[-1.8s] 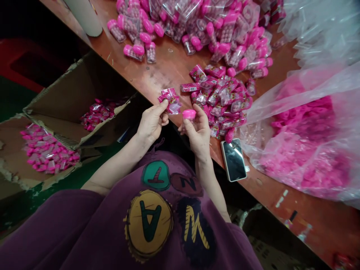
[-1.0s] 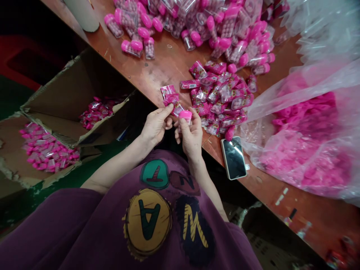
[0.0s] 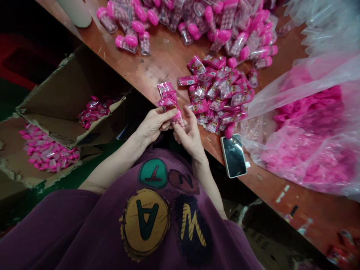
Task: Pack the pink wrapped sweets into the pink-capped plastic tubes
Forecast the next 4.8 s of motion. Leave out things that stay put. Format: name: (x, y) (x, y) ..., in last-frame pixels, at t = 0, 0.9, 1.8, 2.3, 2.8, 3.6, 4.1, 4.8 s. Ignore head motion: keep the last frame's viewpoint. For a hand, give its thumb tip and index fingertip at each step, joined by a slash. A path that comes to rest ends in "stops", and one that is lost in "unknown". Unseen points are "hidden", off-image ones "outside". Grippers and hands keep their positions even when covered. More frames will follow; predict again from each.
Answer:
pink-capped clear tube of sweets: (177, 120) (176, 117) (178, 111) (244, 76) hidden hidden hidden hidden
pink printed plastic sleeve: (170, 106) (175, 108) (177, 108) (244, 75) hidden hidden hidden hidden
pink-capped clear tube of sweets: (145, 43) (145, 43) (145, 43) (145, 43) (145, 43) (145, 43) (153, 47) hidden
pink printed plastic sleeve: hidden hidden (170, 100) (170, 100) (168, 107) (163, 74) (144, 73) (143, 75)
left hand: (181, 108)/(173, 116) (182, 114)/(177, 125) (183, 112)/(178, 126) (170, 105)/(170, 115) (173, 110)/(168, 121) (166, 77)/(161, 91) (147, 77)/(147, 88) (147, 79)/(145, 88)
right hand: (175, 123)/(183, 106) (180, 119)/(182, 109) (180, 115)/(179, 111) (240, 85)/(265, 71) (171, 121)/(170, 113) (173, 82)/(173, 81) (158, 56)/(150, 49) unknown

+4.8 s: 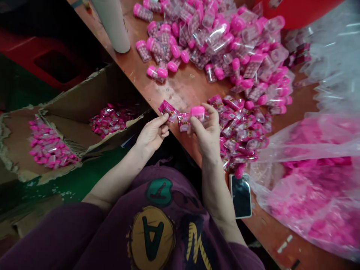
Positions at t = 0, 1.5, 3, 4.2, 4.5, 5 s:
pink-capped clear tube of sweets: hidden (194, 151) (264, 129) hidden hidden hidden
pink printed plastic sleeve: (169, 111) (190, 137) (264, 127) hidden hidden hidden
pink-capped clear tube of sweets: hidden hidden hidden (211, 131) (206, 145) (218, 147)
pink printed plastic sleeve: hidden hidden (186, 122) (184, 123) (185, 126) (201, 140)
left hand: (171, 113)/(166, 119) (199, 144)/(190, 149) (193, 138)/(193, 139) (184, 134)/(185, 125) (185, 135)/(187, 132) (202, 144)/(197, 146)

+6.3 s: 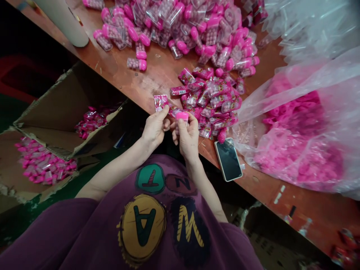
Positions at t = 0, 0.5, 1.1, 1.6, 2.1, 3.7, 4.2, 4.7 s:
pink-capped clear tube of sweets: (182, 121) (181, 122) (181, 120) (182, 119) (184, 114) hidden hidden hidden
pink printed plastic sleeve: (174, 112) (175, 108) (174, 105) (178, 106) (185, 110) hidden hidden hidden
pink-capped clear tube of sweets: hidden hidden hidden hidden hidden (190, 114) (183, 98) (183, 94)
left hand: (171, 101)/(166, 119) (183, 113)/(176, 122) (185, 110)/(178, 121) (188, 113)/(179, 123) (193, 115)/(184, 127) (166, 107)/(169, 106) (165, 104)/(163, 94) unknown
right hand: (181, 116)/(184, 114) (178, 121)/(183, 110) (180, 125)/(185, 111) (182, 124)/(185, 112) (186, 121)/(185, 111) (183, 115)/(185, 114) (173, 95)/(179, 95) (183, 94)/(180, 88)

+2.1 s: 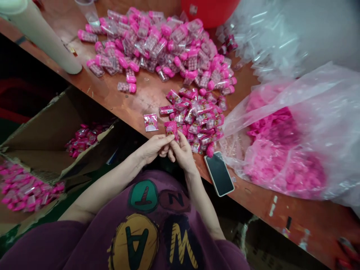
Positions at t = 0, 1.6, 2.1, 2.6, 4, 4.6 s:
pink-capped clear tube of sweets: hidden (177, 132) (170, 116) (170, 113) (181, 136) (169, 140)
pink printed plastic sleeve: hidden (152, 118) (154, 118) hidden (160, 126) (162, 128)
left hand: (178, 134)/(172, 144) (155, 125)/(158, 123) (154, 123)/(151, 113) unknown
right hand: (173, 139)/(173, 129) (170, 133)/(172, 132) (160, 115)/(167, 114) (170, 113)/(168, 107) (178, 128)/(177, 131) (169, 136)/(170, 128)

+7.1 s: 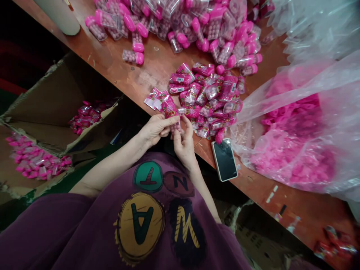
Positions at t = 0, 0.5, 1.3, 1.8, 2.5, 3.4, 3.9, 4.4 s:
pink-capped clear tube of sweets: (175, 124) (176, 122) (174, 121) (175, 123) (170, 118) (173, 124) (171, 117) (167, 119)
pink printed plastic sleeve: (170, 107) (174, 113) (173, 113) (173, 118) (169, 114) (173, 124) (171, 116) (167, 118)
left hand: (182, 116)/(175, 124) (184, 124)/(177, 130) (180, 115)/(173, 126) (180, 125)/(174, 134) (179, 117)/(167, 130) (173, 129)/(175, 127) (171, 126)/(169, 108) (168, 119)/(168, 111)
right hand: (175, 130)/(181, 115) (181, 128)/(183, 115) (175, 126)/(180, 114) (179, 126)/(180, 114) (173, 123)/(171, 115) (173, 127)/(172, 111) (171, 121)/(168, 118) (168, 122)/(165, 119)

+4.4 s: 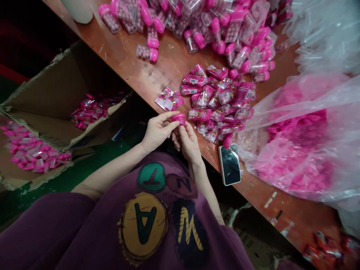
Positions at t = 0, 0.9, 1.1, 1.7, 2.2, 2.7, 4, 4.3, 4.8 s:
pink printed plastic sleeve: (175, 99) (177, 101) (190, 104) (195, 104) (199, 104) (195, 128) (211, 142) (212, 141) (209, 140)
small stack of flat pink sleeves: (165, 99) (165, 99) (165, 99) (165, 99) (159, 86) (163, 92) (166, 90) stops
tube of sweets in a pink printed sleeve: hidden hidden hidden hidden hidden hidden (276, 96) (278, 86) hidden
left hand: (181, 122)/(180, 113) (176, 108)/(180, 107) (182, 111)/(186, 107) (195, 109)/(181, 112) (173, 96)/(171, 91) (165, 85)/(156, 67) (267, 102)/(267, 89) (268, 98)/(262, 84) (220, 93)/(219, 90)
right hand: (181, 125)/(176, 120) (201, 111)/(201, 101) (192, 106)/(196, 101) (196, 104)/(204, 94) (202, 102)/(212, 91) (197, 129)/(197, 121) (208, 144)/(208, 137) stops

